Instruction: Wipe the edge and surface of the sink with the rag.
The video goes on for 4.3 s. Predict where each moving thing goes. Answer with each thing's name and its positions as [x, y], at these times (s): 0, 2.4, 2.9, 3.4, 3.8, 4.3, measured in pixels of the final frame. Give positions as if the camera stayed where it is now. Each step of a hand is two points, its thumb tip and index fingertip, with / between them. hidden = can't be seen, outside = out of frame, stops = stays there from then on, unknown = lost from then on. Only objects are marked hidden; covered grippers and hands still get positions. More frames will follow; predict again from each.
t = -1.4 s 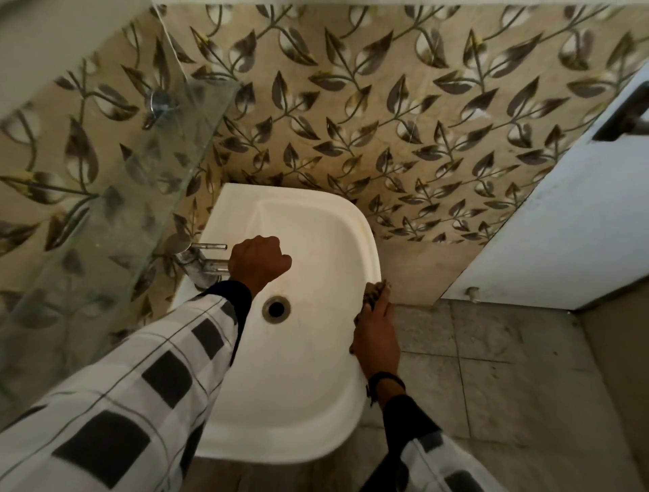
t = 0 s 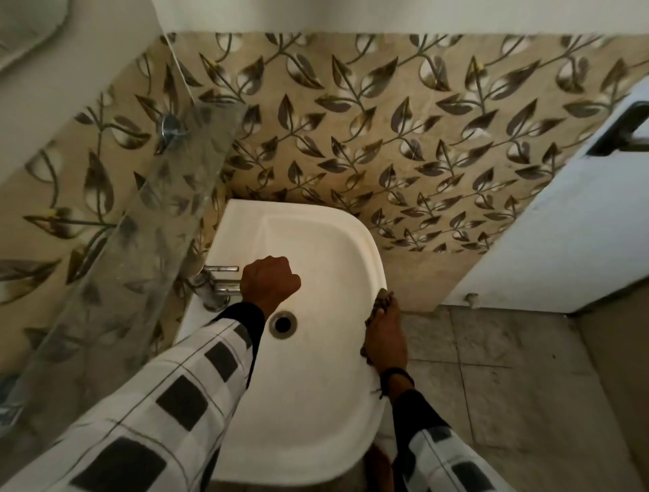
dark brown ribbed rag: [379, 307] [378, 283] [373, 265] [369, 249] [361, 231] [366, 239]
right hand: [380, 308]/[392, 294] [378, 286]/[389, 273] [374, 268]/[383, 256] [374, 256]/[381, 242] [370, 237]/[372, 229] [378, 245]/[380, 241]

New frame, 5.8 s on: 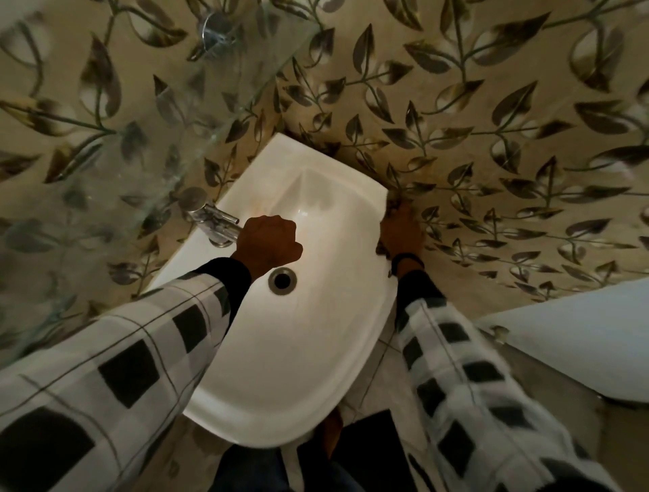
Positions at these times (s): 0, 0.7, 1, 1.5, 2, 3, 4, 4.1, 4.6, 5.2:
dark brown ribbed rag: [394, 208] [395, 217] [381, 191] [369, 187] [367, 182] [317, 158] [289, 148] [295, 152] [284, 165] [273, 178]
left hand: [289, 241]/[279, 236] [290, 242]/[281, 238] [290, 242]/[282, 240] [292, 240]/[278, 239] [291, 238]/[279, 239] [287, 231]/[277, 237] [292, 230]/[281, 230] [297, 232]/[289, 230] [192, 316]/[181, 312] [185, 327]/[160, 324]
right hand: [403, 227]/[401, 219] [402, 222]/[408, 213] [380, 195]/[388, 173] [369, 199]/[361, 175] [367, 196]/[359, 172] [324, 175]/[307, 153] [283, 169]/[271, 149] [278, 179]/[263, 161] [271, 186]/[258, 163] [261, 195]/[250, 176]

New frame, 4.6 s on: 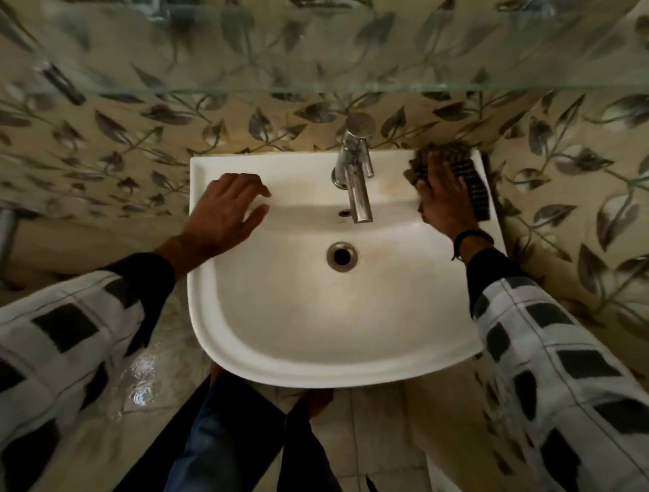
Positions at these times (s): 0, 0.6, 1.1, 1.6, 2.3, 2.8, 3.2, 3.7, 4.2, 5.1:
dark brown ribbed rag: [451, 180] [431, 179] [430, 177] [401, 183] [396, 188] [402, 187] [398, 190] [376, 200] [388, 193] [356, 194]
left hand: [263, 205]/[261, 194] [251, 207]/[241, 186] stops
right hand: [422, 183]/[433, 156] [406, 181]/[416, 158] [403, 180]/[409, 156] [364, 202]/[374, 164] [364, 199]/[379, 168] [372, 184]/[371, 166] [362, 198]/[375, 170] [352, 206]/[378, 191] [373, 181]/[372, 177] [366, 142]/[351, 139]

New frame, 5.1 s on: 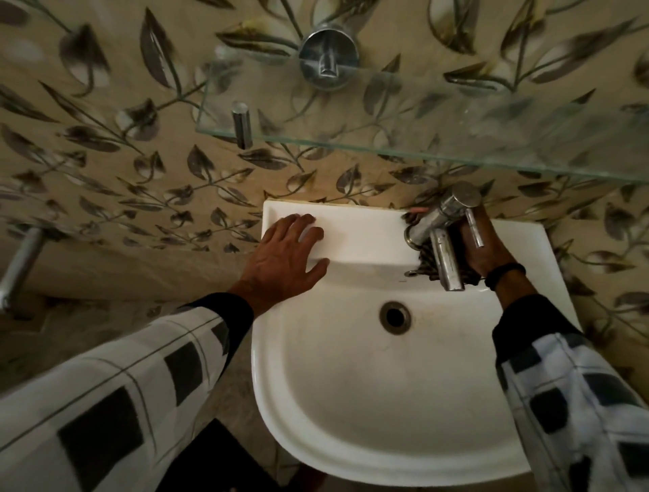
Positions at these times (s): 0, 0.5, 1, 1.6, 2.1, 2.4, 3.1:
dark brown ribbed rag: [438, 258] [434, 261] [430, 265] [415, 270] [443, 274] [440, 271] [451, 268]

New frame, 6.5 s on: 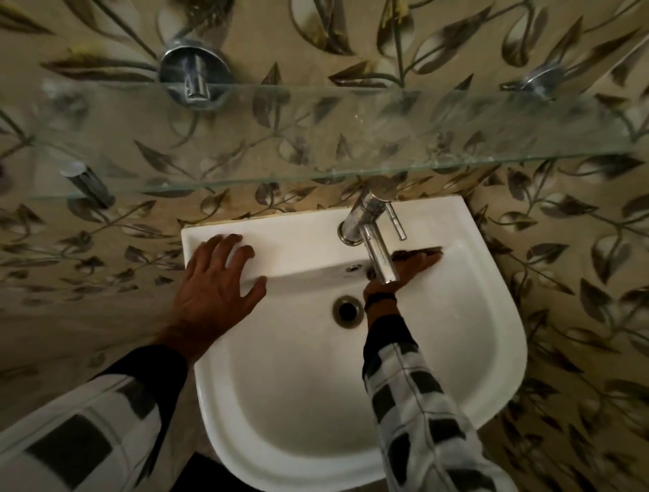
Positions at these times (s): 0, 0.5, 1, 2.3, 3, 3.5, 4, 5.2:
dark brown ribbed rag: hidden hidden [372, 273] [339, 284] [307, 288] [299, 293] [289, 298] [244, 311]
left hand: [263, 281]/[247, 258] [260, 282]/[244, 258] [260, 282]/[244, 256] [260, 281]/[244, 255] [261, 280]/[244, 255] [260, 280]/[244, 254] [259, 282]/[244, 256] [202, 264]/[224, 244]

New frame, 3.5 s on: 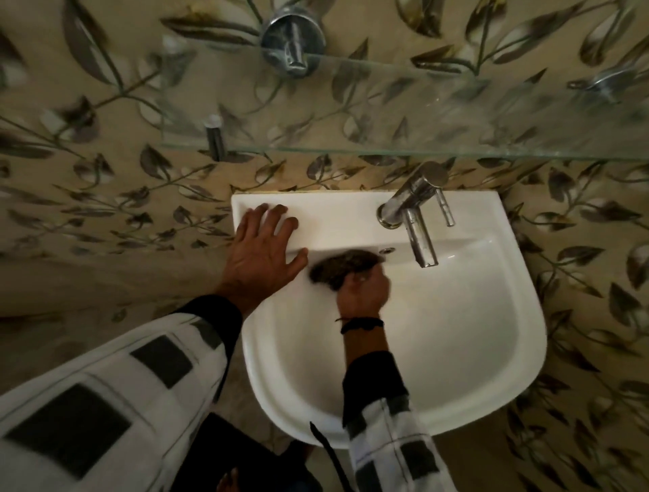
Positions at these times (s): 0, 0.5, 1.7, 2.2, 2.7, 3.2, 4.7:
dark brown ribbed rag: [331, 269] [323, 273] [285, 279] [283, 286] [315, 304] [312, 299] [335, 295]
left hand: [302, 252]/[287, 225] [301, 253]/[287, 227] [254, 229]/[276, 212] [264, 228]/[282, 219] [267, 228]/[282, 226] [274, 229]/[282, 224] [274, 232]/[280, 228]

